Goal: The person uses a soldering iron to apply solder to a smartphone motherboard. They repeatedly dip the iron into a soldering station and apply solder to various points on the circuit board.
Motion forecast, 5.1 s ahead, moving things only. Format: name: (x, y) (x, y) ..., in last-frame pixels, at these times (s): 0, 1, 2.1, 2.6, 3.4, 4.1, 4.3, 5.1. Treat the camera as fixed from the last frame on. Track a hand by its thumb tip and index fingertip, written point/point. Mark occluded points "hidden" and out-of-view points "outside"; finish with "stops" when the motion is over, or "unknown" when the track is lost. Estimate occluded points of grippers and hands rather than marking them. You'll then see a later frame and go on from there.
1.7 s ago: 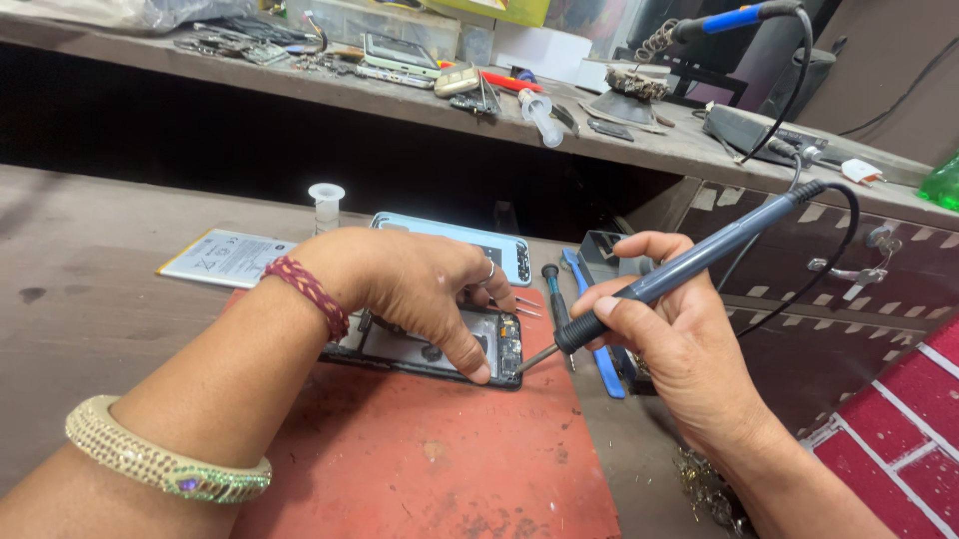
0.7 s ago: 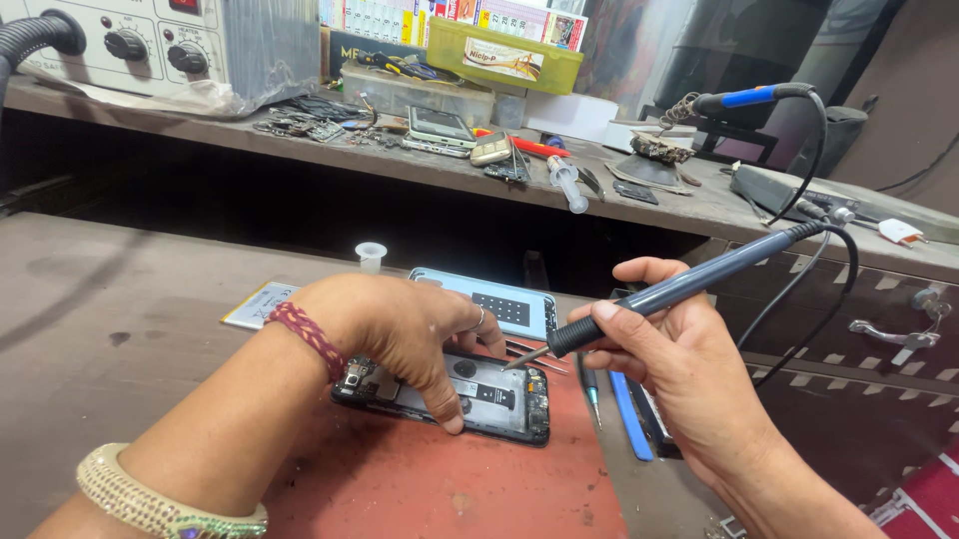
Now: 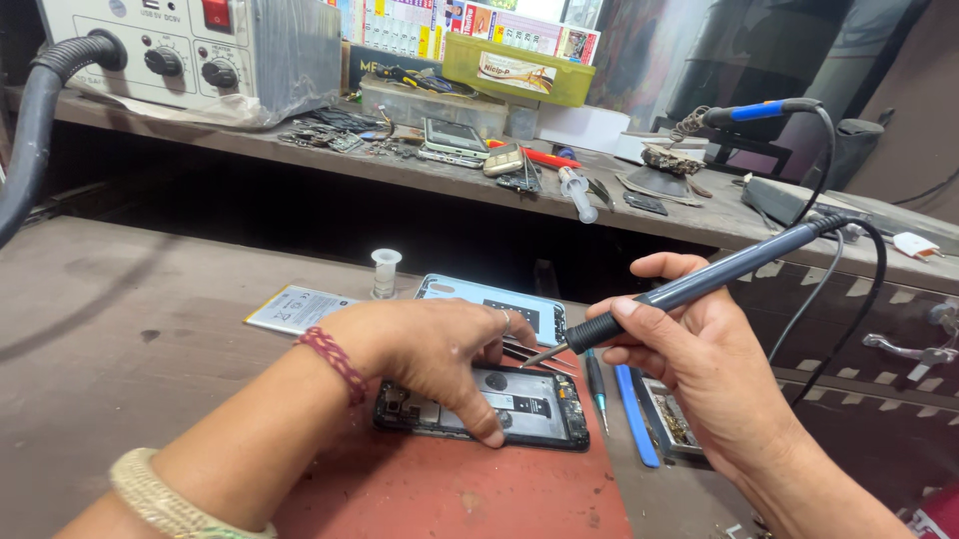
dark grey soldering iron: (692, 286) (567, 265) (556, 266) (563, 263) (571, 236) (575, 247) (583, 251) (573, 256)
short translucent flux tube: (385, 274) (385, 274) (385, 274) (385, 274) (386, 274) (386, 277) (408, 294) (416, 300)
left hand: (485, 447)/(528, 343) (392, 429)/(451, 347) (401, 364)/(427, 368) (401, 353)/(422, 353) (384, 283)/(379, 226) (384, 290)/(388, 278) (396, 310)/(408, 290) (402, 324)/(407, 303)
right hand: (629, 300)/(637, 269) (513, 296)/(519, 263) (504, 292)/(512, 262) (510, 286)/(517, 262) (511, 253)/(525, 238) (521, 260)/(531, 239) (532, 269)/(542, 251) (522, 269)/(535, 253)

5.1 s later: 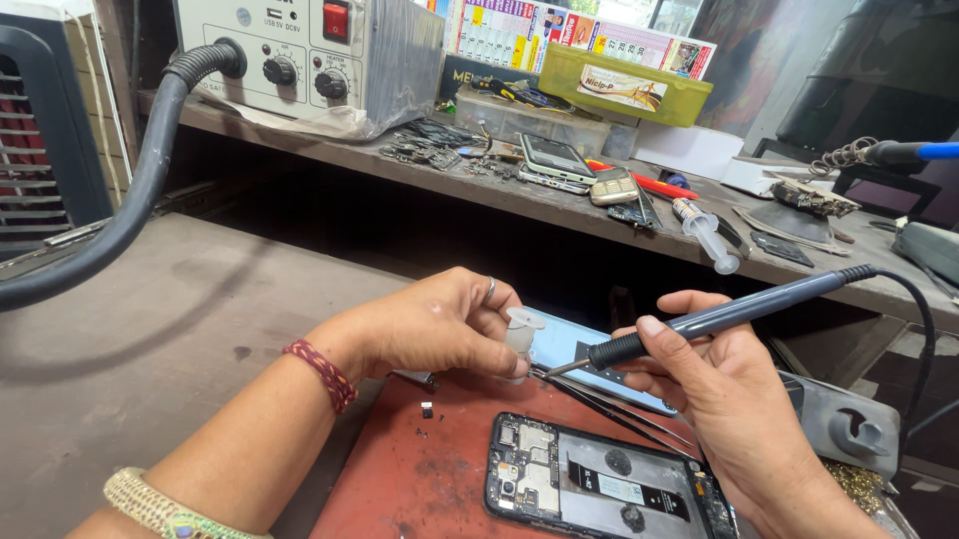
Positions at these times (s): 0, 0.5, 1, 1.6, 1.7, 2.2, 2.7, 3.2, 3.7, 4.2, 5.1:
dark grey soldering iron: (716, 317) (715, 319) (713, 321) (712, 317) (715, 319) (728, 314) (714, 312) (701, 323) (684, 326) stops
short translucent flux tube: (520, 338) (521, 339) (521, 342) (521, 330) (519, 330) (481, 292) stops
left hand: (518, 373)/(522, 348) (520, 376)/(526, 349) (520, 377)/(526, 351) (525, 359)/(527, 339) (526, 360)/(528, 339) (484, 316)/(491, 279) (484, 319)/(493, 266) (494, 359)/(505, 349) (486, 408)/(494, 399) stops
right hand: (654, 326)/(664, 305) (655, 327)/(661, 307) (652, 328)/(659, 310) (644, 327)/(652, 318) (648, 325)/(654, 314) (656, 319)/(659, 313) (647, 317)/(651, 311) (639, 335)/(644, 315) (617, 350)/(622, 328) (603, 346)/(612, 321) (603, 347)/(612, 322)

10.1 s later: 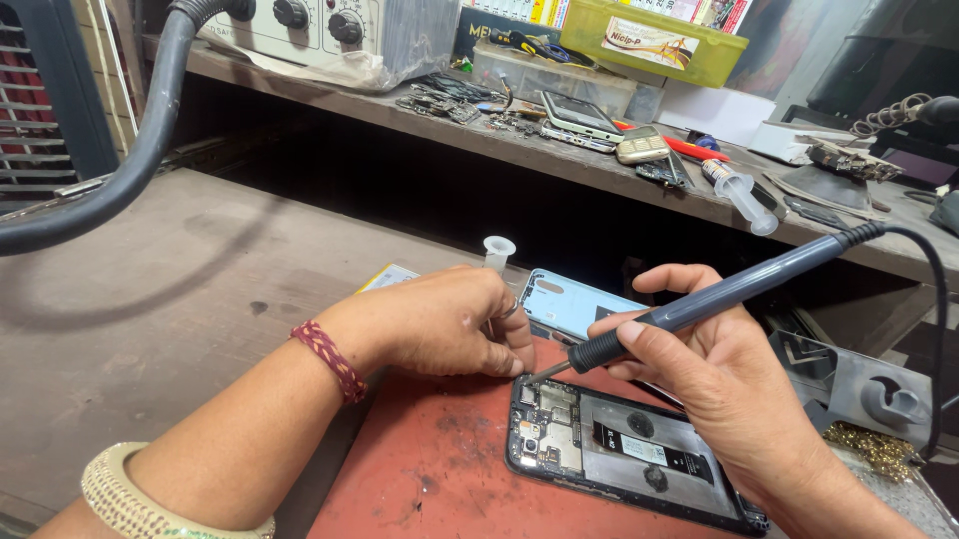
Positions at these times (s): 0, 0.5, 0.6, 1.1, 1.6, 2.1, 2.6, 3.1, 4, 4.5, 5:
dark grey soldering iron: (710, 299) (710, 301) (710, 300) (713, 300) (713, 302) (724, 298) (736, 290) stops
left hand: (511, 373)/(515, 366) (512, 372)/(515, 367) (513, 373)/(517, 365) (513, 372)/(516, 366) (518, 367)/(521, 365) (514, 370)/(518, 364) (527, 370)/(543, 363) (532, 373)/(546, 368) (538, 379)/(538, 380) stops
right hand: (633, 323)/(639, 291) (632, 325)/(638, 290) (632, 325)/(638, 290) (633, 324)/(640, 289) (636, 326)/(642, 290) (646, 322)/(652, 286) (657, 313)/(666, 283) stops

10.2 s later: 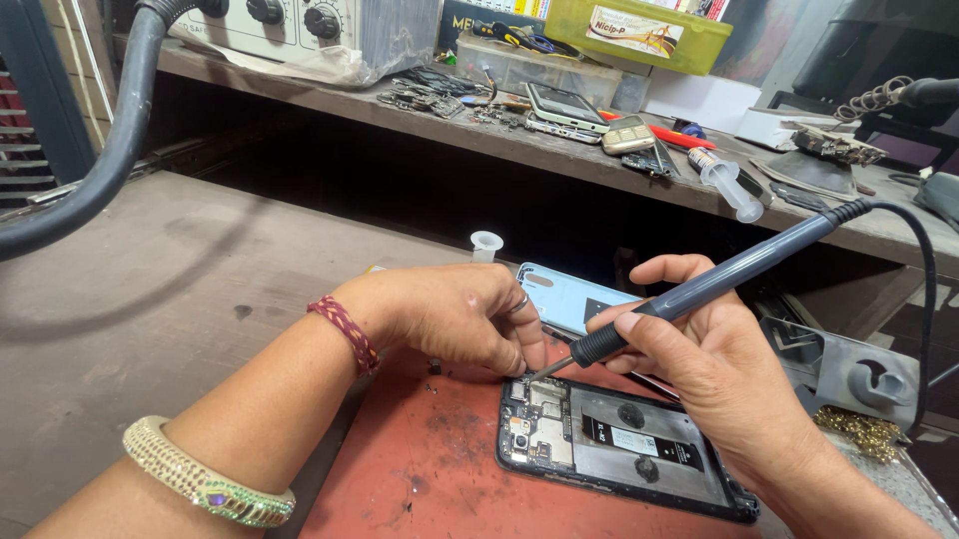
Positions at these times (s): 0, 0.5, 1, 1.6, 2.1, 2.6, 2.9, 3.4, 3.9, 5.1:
dark grey soldering iron: (707, 284) (709, 284) (754, 273) (768, 244) outside outside outside outside outside outside
left hand: (518, 375)/(533, 377) (514, 375)/(531, 377) (520, 250)/(528, 239) (539, 273)/(548, 250) (619, 319)/(629, 301) (806, 385)/(832, 350) (831, 415)/(856, 376) (787, 427)/(865, 460) (787, 426)/(868, 465) (788, 429)/(855, 460)
right hand: (630, 313)/(635, 281) (635, 319)/(641, 286) (680, 276)/(685, 262) (694, 263)/(691, 246) outside outside outside/(957, 415) outside outside outside

